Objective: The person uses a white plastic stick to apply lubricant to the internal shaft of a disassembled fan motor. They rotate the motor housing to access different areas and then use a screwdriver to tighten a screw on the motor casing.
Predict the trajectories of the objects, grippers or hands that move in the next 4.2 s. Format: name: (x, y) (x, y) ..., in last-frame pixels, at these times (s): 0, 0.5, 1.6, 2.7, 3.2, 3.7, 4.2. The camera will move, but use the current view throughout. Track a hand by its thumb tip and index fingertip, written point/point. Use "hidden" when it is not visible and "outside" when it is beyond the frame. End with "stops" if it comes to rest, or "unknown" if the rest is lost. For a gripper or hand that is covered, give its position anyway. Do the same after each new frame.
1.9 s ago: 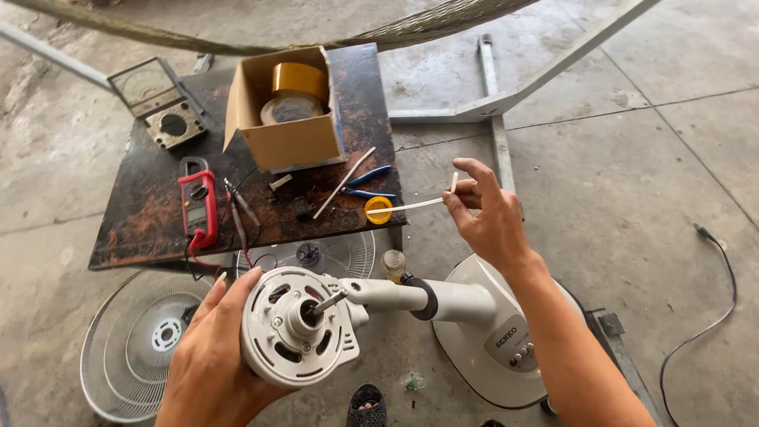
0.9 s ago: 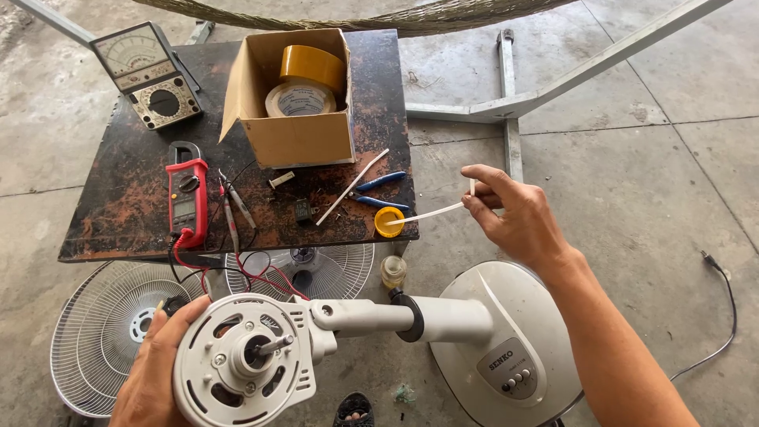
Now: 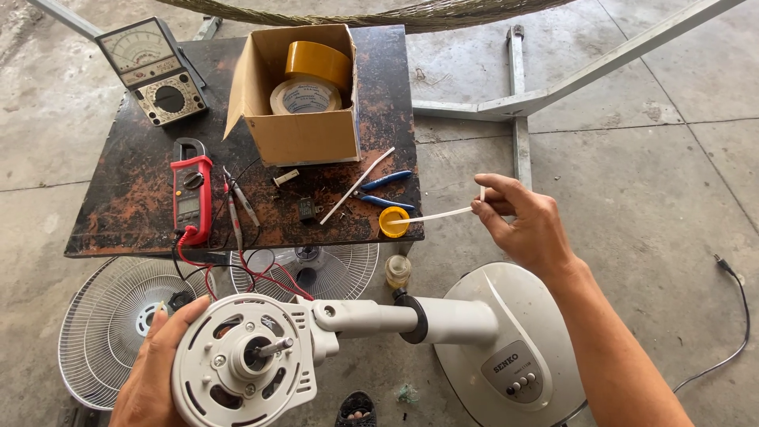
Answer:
bent white plastic stick: (442, 215) (451, 217) (268, 339) (187, 364) (136, 379) (67, 405) (107, 410)
white stand fan with exposed motor housing: (240, 361) (242, 362) (191, 417) (175, 420) (175, 422) stops
left hand: (225, 389)/(200, 301) (230, 390)/(199, 301) outside/(149, 367) outside/(138, 371) outside/(138, 372) outside/(136, 373) outside/(133, 371)
right hand: (476, 208)/(477, 182) (492, 216)/(508, 189) (347, 295)/(333, 243) (256, 311)/(239, 286) (207, 339)/(170, 324) (118, 402)/(89, 382) (119, 424)/(116, 398)

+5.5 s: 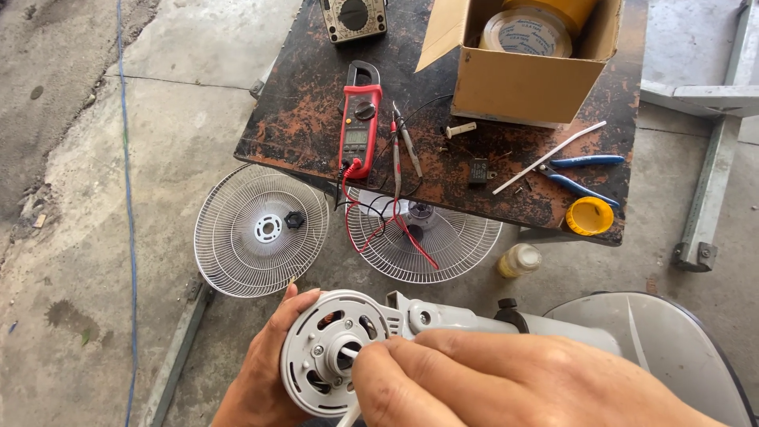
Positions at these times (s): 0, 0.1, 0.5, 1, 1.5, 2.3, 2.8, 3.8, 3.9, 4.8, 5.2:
bent white plastic stick: (352, 353) (356, 352) (708, 224) (576, 158) (555, 171) stops
white stand fan with exposed motor housing: (337, 352) (336, 351) (325, 341) (332, 343) (341, 360) (304, 379) (306, 381) (309, 380) (308, 381) (300, 371) (302, 373)
left hand: (339, 363)/(308, 294) (329, 365)/(305, 295) (290, 318)/(293, 290) (303, 338)/(299, 299) (348, 404)/(306, 308) (324, 396)/(284, 320) (322, 404)/(281, 325) (321, 400)/(279, 325) (324, 402)/(277, 327) (318, 400)/(272, 319) (319, 405)/(273, 321)
right hand: (381, 384)/(388, 374) (389, 376)/(421, 385) outside (619, 161)/(659, 134) (631, 173)/(661, 157) (318, 423)/(304, 402) (323, 423)/(298, 409) (331, 424)/(301, 411) (314, 421)/(322, 403) (300, 390)/(324, 385) (292, 414)/(333, 380)

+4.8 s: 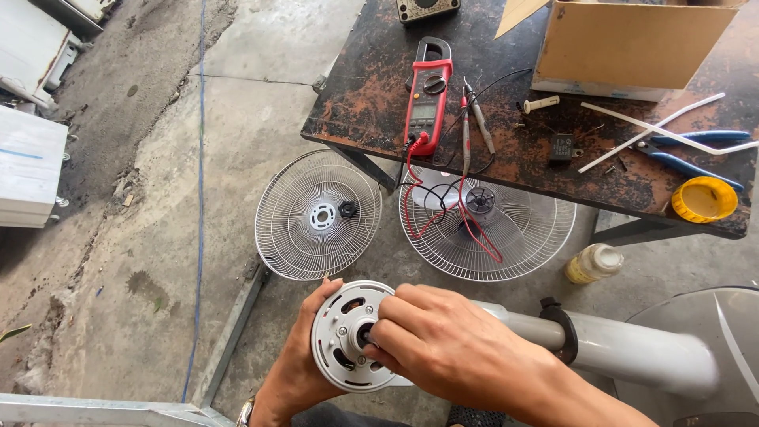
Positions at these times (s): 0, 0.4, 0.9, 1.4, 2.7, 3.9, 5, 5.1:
right hand: (364, 348)/(389, 348) (356, 372)/(399, 344) (357, 367)/(398, 347) (381, 365)/(356, 351) (372, 363)/(400, 363) (367, 370)/(401, 351) (362, 368)/(400, 360) (355, 372)/(413, 355)

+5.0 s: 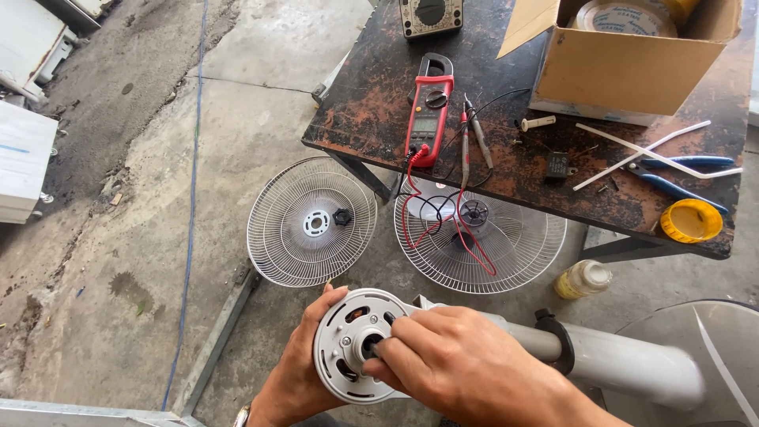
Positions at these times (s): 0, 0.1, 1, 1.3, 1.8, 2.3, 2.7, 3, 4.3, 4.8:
right hand: (366, 372)/(403, 365) (358, 376)/(416, 360) (369, 361)/(409, 354) (386, 369)/(378, 345) (388, 363)/(376, 352) (391, 365)/(382, 346) (379, 379)/(415, 338) (379, 355)/(424, 350) (377, 372)/(417, 343) (374, 371)/(414, 347)

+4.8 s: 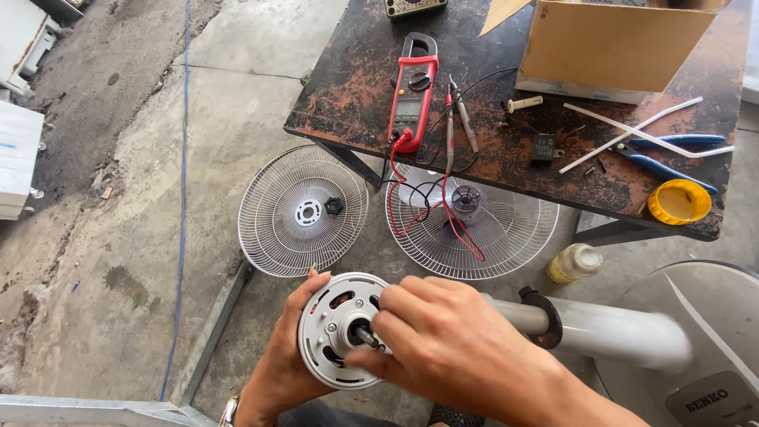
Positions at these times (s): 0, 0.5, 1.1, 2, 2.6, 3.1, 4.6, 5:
right hand: (346, 364)/(388, 339) (351, 353)/(396, 349) (382, 350)/(362, 346) (379, 349)/(366, 350) (382, 360)/(354, 328) (389, 359)/(343, 357) (354, 369)/(400, 359) (361, 360)/(393, 361)

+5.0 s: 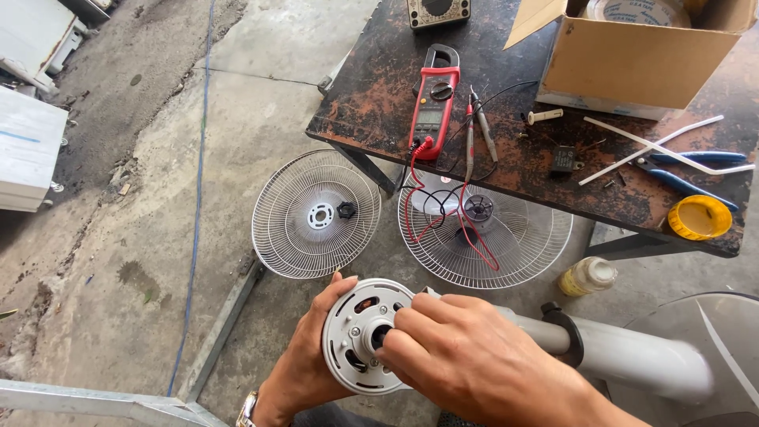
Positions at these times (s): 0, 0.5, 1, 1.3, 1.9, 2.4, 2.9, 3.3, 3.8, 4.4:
white stand fan with exposed motor housing: (372, 336) (373, 332) (369, 334) (361, 339) (357, 355) (373, 361) (373, 358) (374, 354) stops
left hand: (381, 367)/(345, 283) (385, 371)/(347, 279) (386, 375)/(346, 278) (383, 378)/(343, 281) (384, 392)/(341, 295) (388, 394)/(356, 295) (391, 392)/(350, 298) (394, 391)/(350, 295) stops
right hand: (381, 357)/(412, 359) (384, 349)/(411, 348) (375, 349)/(413, 355) (374, 362)/(380, 333) (373, 366)/(410, 371) (386, 378)/(429, 389) (383, 373)/(441, 383) (383, 363)/(436, 370) (408, 371)/(421, 362) (405, 369)/(420, 363)

